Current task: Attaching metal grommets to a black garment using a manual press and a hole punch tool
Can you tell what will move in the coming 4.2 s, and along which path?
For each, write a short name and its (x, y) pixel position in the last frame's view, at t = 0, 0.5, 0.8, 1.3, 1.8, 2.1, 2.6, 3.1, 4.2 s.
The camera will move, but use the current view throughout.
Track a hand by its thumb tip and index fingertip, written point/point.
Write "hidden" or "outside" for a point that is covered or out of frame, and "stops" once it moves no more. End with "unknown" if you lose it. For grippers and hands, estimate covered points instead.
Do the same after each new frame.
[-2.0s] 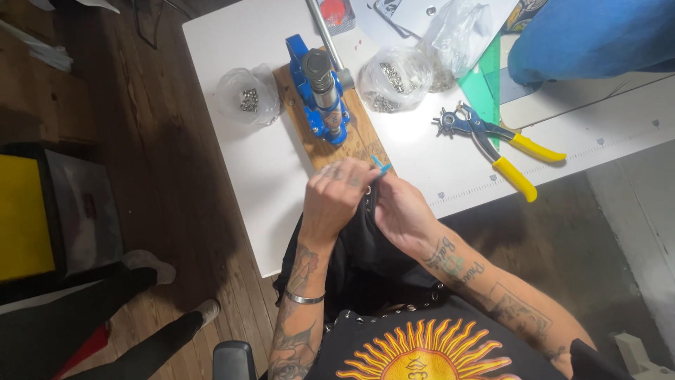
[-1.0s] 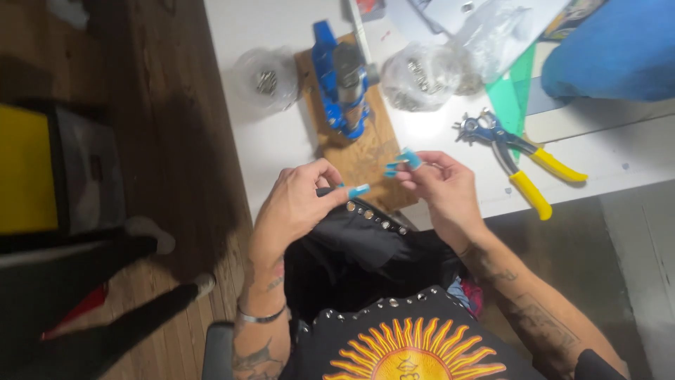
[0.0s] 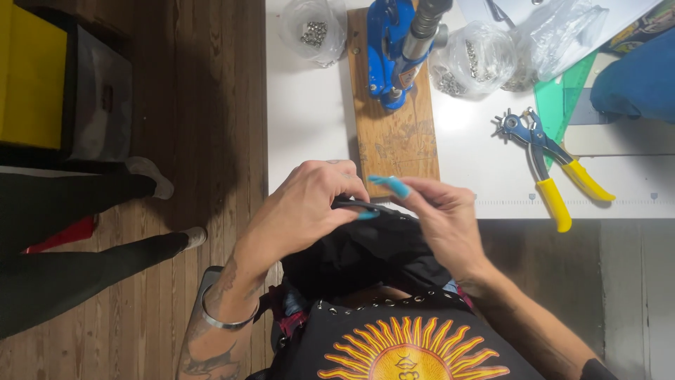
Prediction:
black garment with grommets: (364, 251) (373, 242) (367, 243) (375, 248) (373, 262) (373, 258) (366, 240) (353, 254) (359, 258)
left hand: (361, 212)/(367, 209) (360, 196)/(360, 188) (358, 192)/(358, 184) (354, 209)/(354, 202) (344, 237)/(347, 235) (350, 230)/(349, 230) (353, 195)/(352, 208) (349, 223)/(345, 219) (335, 225)/(332, 247)
right hand: (394, 186)/(388, 178) (422, 196)/(424, 188) (405, 218)/(429, 195) (428, 210)/(442, 213) (420, 202)/(422, 200) (427, 196)/(427, 189) (417, 181)/(416, 170) (363, 205)/(372, 191) (372, 229)/(391, 225)

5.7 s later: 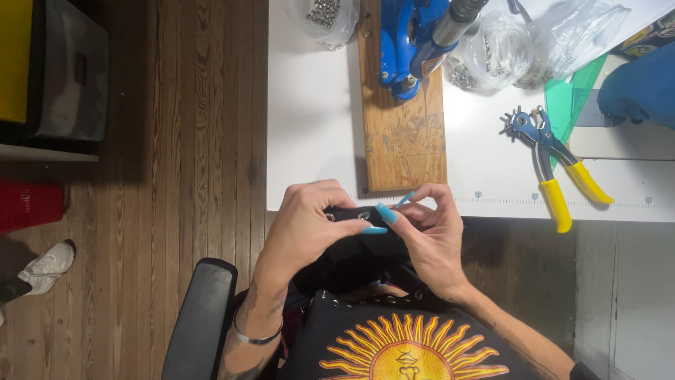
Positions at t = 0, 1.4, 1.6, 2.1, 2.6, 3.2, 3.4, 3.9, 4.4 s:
black garment with grommets: (361, 259) (369, 249) (371, 256) (363, 259) (356, 252) (344, 261) (343, 259) (352, 250) (378, 250)
left hand: (367, 222)/(355, 219) (396, 216)/(393, 210) (388, 226)/(386, 216) (393, 234)/(388, 230) (349, 225)/(339, 229) (334, 227)/(322, 237) (331, 224)/(327, 230) (343, 217)/(340, 225) (372, 225)/(365, 231)
right hand: (385, 213)/(412, 200) (392, 197)/(442, 187) (389, 202)/(428, 185) (367, 215)/(385, 187) (339, 90)/(330, 101) (340, 35)/outside (346, 20)/(337, 4) (355, 151)/(349, 137) (393, 232)/(396, 222)

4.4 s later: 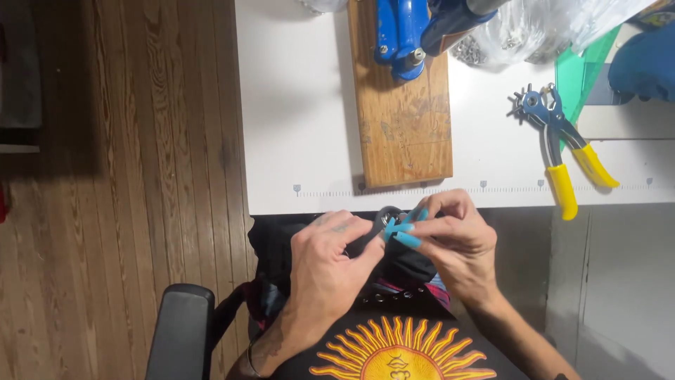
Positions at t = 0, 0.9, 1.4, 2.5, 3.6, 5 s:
black garment with grommets: (390, 264) (400, 249) (403, 236) (390, 260) (294, 255) (295, 257)
left hand: (381, 234)/(373, 242) (396, 199)/(392, 210) (398, 180)/(391, 188) (388, 227)/(376, 240) (386, 259)/(382, 266) (392, 269)/(390, 272)
right hand: (407, 241)/(410, 231) (403, 201)/(406, 195) (446, 172)/(446, 169) (401, 241)/(413, 227) (396, 262)/(404, 251) (403, 274)/(398, 259)

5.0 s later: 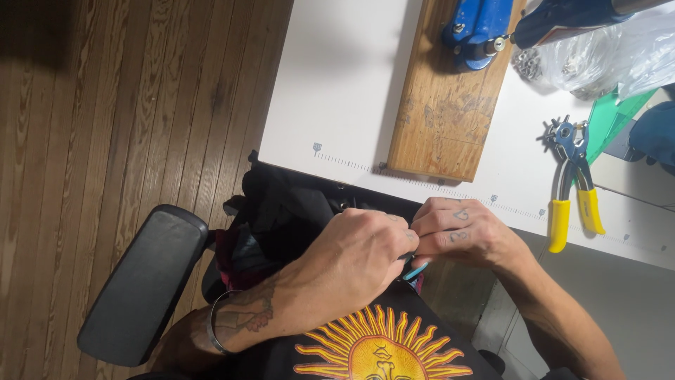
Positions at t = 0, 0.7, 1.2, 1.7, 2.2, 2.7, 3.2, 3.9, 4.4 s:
black garment with grommets: (301, 220) (307, 221) (433, 204) (436, 171) (426, 167) (430, 169) (426, 169) (427, 171) (423, 177)
left hand: (400, 258)/(397, 261) (418, 280)/(415, 270) (512, 127)/(510, 113) (503, 18)/(487, 41) (473, 24)/(471, 43) (486, 16)/(480, 41) (468, 24)/(461, 48) (481, 12)/(468, 43) (470, 14)/(464, 36)
right hand: (413, 266)/(411, 250) (457, 284)/(440, 220) (545, 96)/(517, 131) (580, 14)/(557, 46) (541, 31)/(528, 57) (543, 27)/(533, 56) (532, 33)/(525, 60) (535, 31)/(529, 57) (503, 59)/(540, 20)

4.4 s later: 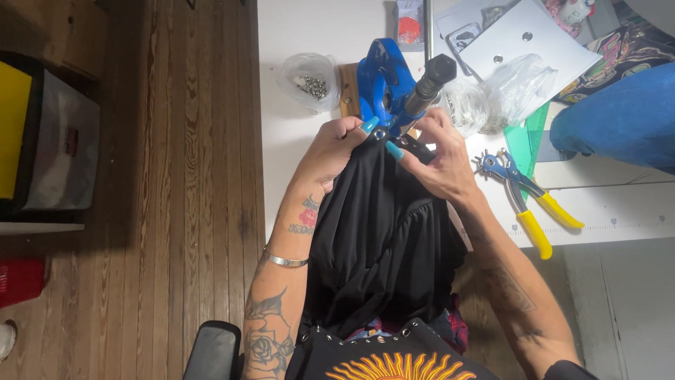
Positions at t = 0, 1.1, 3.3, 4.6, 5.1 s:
black garment with grommets: (382, 237) (384, 232) (385, 235) (388, 240) (396, 241)
metal lever of the blue press: (428, 28) (428, 28) (483, 18) (487, 115) (446, 35)
left hand: (366, 129)/(370, 141) (361, 127)/(361, 142) (388, 142)/(386, 133) (393, 140)/(393, 130) (370, 158)/(362, 132)
right hand: (390, 149)/(400, 122) (407, 131)/(421, 115) outside (520, 47)/(533, 44) (485, 42)/(494, 12)

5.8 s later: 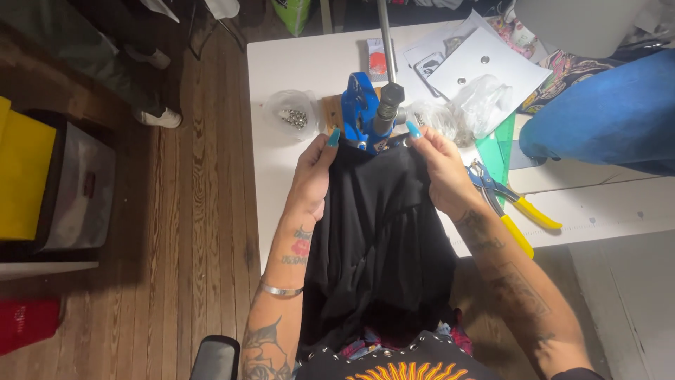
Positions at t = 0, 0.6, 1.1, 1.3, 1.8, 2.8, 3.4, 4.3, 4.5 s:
black garment with grommets: (380, 243) (369, 271) (362, 293) (357, 292) (350, 308) (347, 323) (340, 326) (316, 342) (323, 346)
left hand: (331, 138)/(337, 157) (329, 211)/(334, 224) (376, 261)/(366, 228) (371, 262)/(353, 242) (354, 260)/(347, 259) (343, 282)/(331, 313) (361, 302)/(350, 282) (331, 316)/(343, 315) (334, 311)/(343, 313)
right hand: (412, 134)/(410, 144) (400, 200)/(394, 202) (406, 233)/(393, 232) (409, 229)/(403, 216) (402, 302)/(391, 292) (370, 288)/(369, 287) (359, 287)/(364, 283) (366, 305)/(348, 292) (361, 291)/(365, 299)

